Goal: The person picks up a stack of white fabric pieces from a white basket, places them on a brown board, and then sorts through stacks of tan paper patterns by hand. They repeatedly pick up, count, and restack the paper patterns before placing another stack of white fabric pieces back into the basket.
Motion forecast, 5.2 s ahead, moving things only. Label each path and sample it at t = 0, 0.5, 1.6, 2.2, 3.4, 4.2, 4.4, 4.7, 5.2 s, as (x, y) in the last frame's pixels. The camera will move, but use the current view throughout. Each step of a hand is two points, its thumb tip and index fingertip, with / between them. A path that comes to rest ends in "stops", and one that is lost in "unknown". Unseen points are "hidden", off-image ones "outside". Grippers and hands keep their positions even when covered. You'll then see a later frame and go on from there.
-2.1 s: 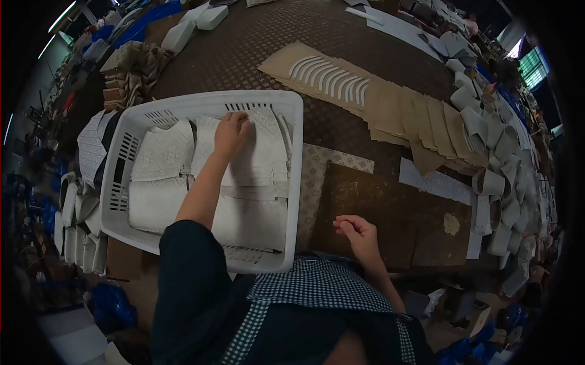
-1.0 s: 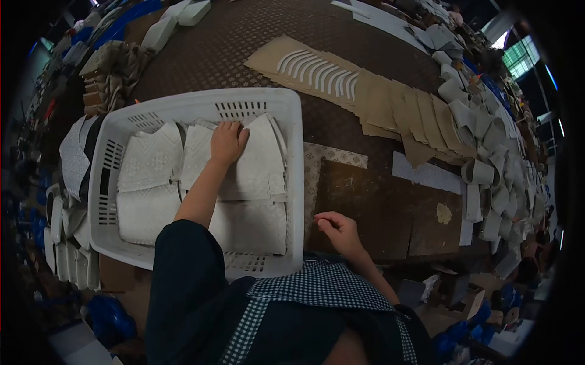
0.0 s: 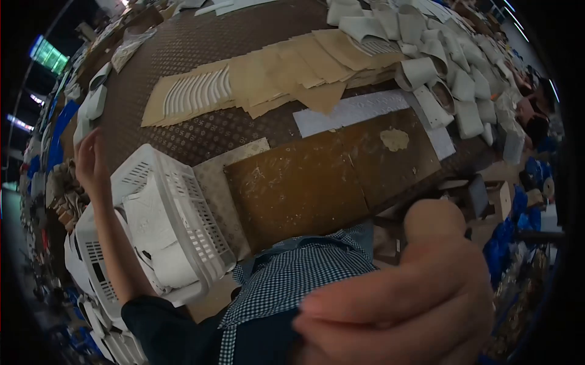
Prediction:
stack of tan pieces with white curved trim: (292, 71) (292, 71) (291, 74) (306, 70) (318, 163) (311, 163) (317, 164) (312, 163) (309, 164)
left hand: (96, 138)/(97, 128) (268, 98)/(258, 93) (246, 98)/(239, 98) (286, 64)/(273, 73) (269, 166)/(255, 153) (317, 164)/(303, 151) (331, 163)/(318, 146) (285, 172)/(270, 160) (319, 167)/(303, 152)
right hand: outside (430, 74)/(418, 60) (329, 78)/(328, 81) (342, 67)/(338, 72) (374, 152)/(375, 151) (352, 154)/(356, 152) (367, 156)/(369, 154) (354, 155)/(358, 148) (344, 153)/(349, 145)

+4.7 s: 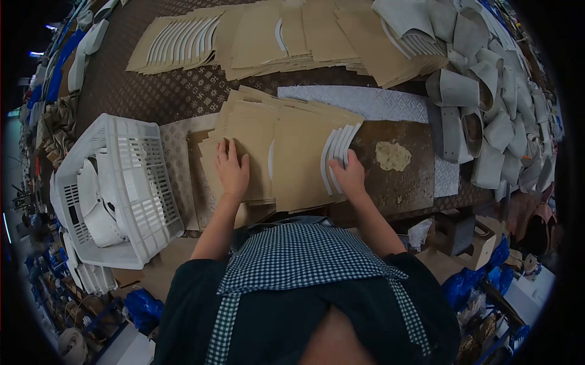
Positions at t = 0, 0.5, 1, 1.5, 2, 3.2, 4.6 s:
stack of tan pieces with white curved trim: (282, 153) (276, 156) (276, 154) (272, 150) (277, 155) (342, 168) (237, 174)
left hand: (246, 157)/(233, 140) (282, 166)/(270, 143) (258, 164)/(261, 155) (221, 149)/(214, 140) (272, 160)/(258, 137) (252, 153)/(242, 136) (208, 183)/(198, 173)
right hand: (333, 161)/(343, 154) (320, 158)/(331, 148) (298, 167)/(306, 151) (305, 163)/(313, 148) (330, 163)/(340, 153) (355, 175)/(358, 167) (280, 137)/(288, 133)

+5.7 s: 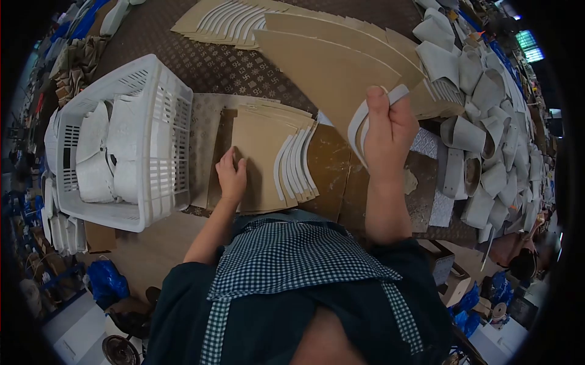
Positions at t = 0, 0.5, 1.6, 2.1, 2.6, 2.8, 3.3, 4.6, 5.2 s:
stack of tan pieces with white curved trim: (270, 160) (271, 160) (265, 139) stops
stack of tan pieces with white curved trim: (434, 91) (434, 91) (432, 82) (440, 73) (435, 71) (418, 80) (409, 101) (416, 107) (427, 131)
white fabric boot upper: (438, 62) (438, 62) (438, 62) (438, 62) (425, 70) (410, 100) (427, 154) (436, 172) (436, 172)
left hand: (243, 162)/(232, 148) (241, 163)/(225, 153) (366, 109)/(365, 105) (412, 99)/(409, 102) (383, 90)/(378, 91) (356, 101)/(352, 102) (346, 94)/(341, 92) (350, 96)/(348, 97) (339, 134)/(338, 132)
right hand: (371, 90)/(367, 90) (301, 156)/(315, 140) (454, 99)/(462, 99) (448, 89)/(455, 94) (432, 104)/(431, 103) (402, 139)/(402, 138) (442, 171)/(452, 166) (392, 144)/(388, 141) (419, 182)/(420, 175)

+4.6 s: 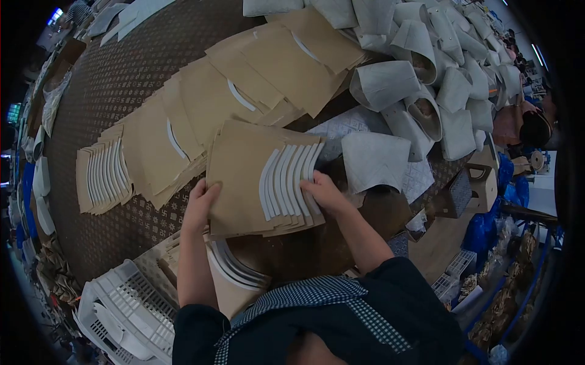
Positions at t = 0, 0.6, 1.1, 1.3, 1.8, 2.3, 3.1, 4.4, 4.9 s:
stack of tan pieces with white curved trim: (233, 283) (233, 283) (233, 283) (233, 283) (233, 283) (233, 283) (236, 306) (202, 335) outside
stack of tan pieces with white curved trim: (263, 180) (290, 210) (270, 213) (271, 215) (280, 212) (253, 260) (211, 281) (191, 345) outside
left hand: (218, 185)/(221, 180) (242, 224)/(243, 215) (218, 217)/(241, 213) (236, 218)/(241, 212) (257, 220)/(253, 211) (237, 282)/(239, 268) (210, 306)/(188, 293) (202, 352)/(182, 343) unknown
right hand: (301, 183)/(297, 177) (353, 212)/(353, 199) (297, 225)/(298, 205) (303, 223)/(314, 199) (309, 205)/(320, 191) (287, 254)/(288, 229) (237, 279)/(247, 263) (233, 301)/(225, 275) outside/(139, 354)

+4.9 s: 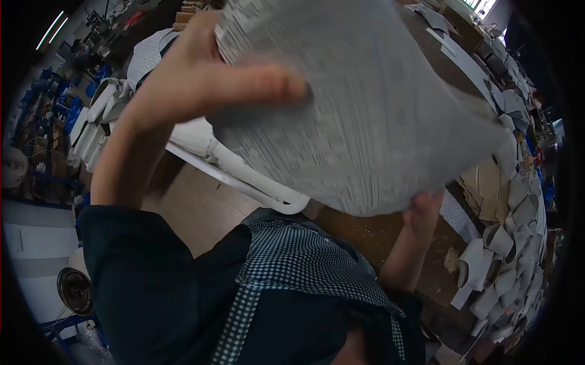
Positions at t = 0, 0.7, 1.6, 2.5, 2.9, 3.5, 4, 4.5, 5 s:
stack of tan pieces with white curved trim: (356, 114) (271, 141) (286, 110) (283, 94) stops
stack of tan pieces with white curved trim: (356, 109) (270, 142) (289, 111) hidden hidden hidden hidden hidden hidden
stack of tan pieces with white curved trim: (385, 74) (385, 74) (385, 74) (385, 74) (377, 80) (392, 82) (405, 91) (399, 96) (394, 162)
left hand: (292, 102)/(294, 45) (232, 114)/(229, 102) (271, 142)/(291, 112) (387, 105)/(379, 91) (363, 47)/(352, 37) (378, 59)/(366, 50) (402, 82)/(392, 72) (387, 81)/(378, 83) (389, 155)/(379, 150)
right hand: (420, 198)/(423, 155) (330, 143)/(355, 104) (380, 212)/(384, 197) (408, 131)/(408, 128) (409, 100)/(417, 96) (407, 101)/(418, 99) (415, 99)/(417, 103) (408, 105)/(411, 102) (413, 179)/(408, 176)

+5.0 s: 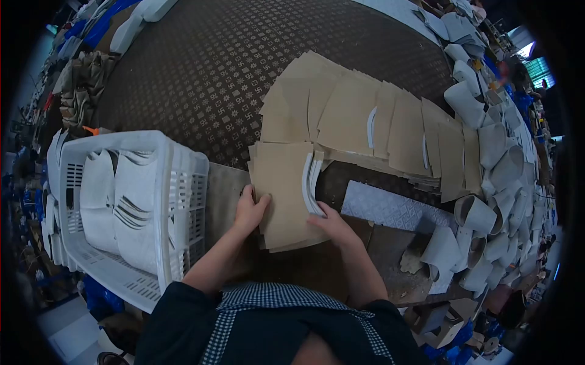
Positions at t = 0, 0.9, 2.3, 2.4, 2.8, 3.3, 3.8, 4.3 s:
stack of tan pieces with white curved trim: (285, 193) (193, 332) (147, 185) (143, 188) (139, 211) (139, 211) hidden hidden
left hand: (268, 196)/(259, 190) (161, 316)/(140, 306) (124, 171)/(123, 165) (118, 165)/(107, 153) (127, 171)/(119, 149) (355, 205)/(354, 200) (413, 182)/(407, 183) (423, 182)/(415, 186)
right hand: (308, 218)/(310, 204) (275, 328)/(264, 308) (264, 278)/(264, 270) (271, 282)/(274, 273) (336, 286)/(339, 277) (442, 208)/(432, 202) (464, 193)/(459, 193) (475, 193)/(469, 197)

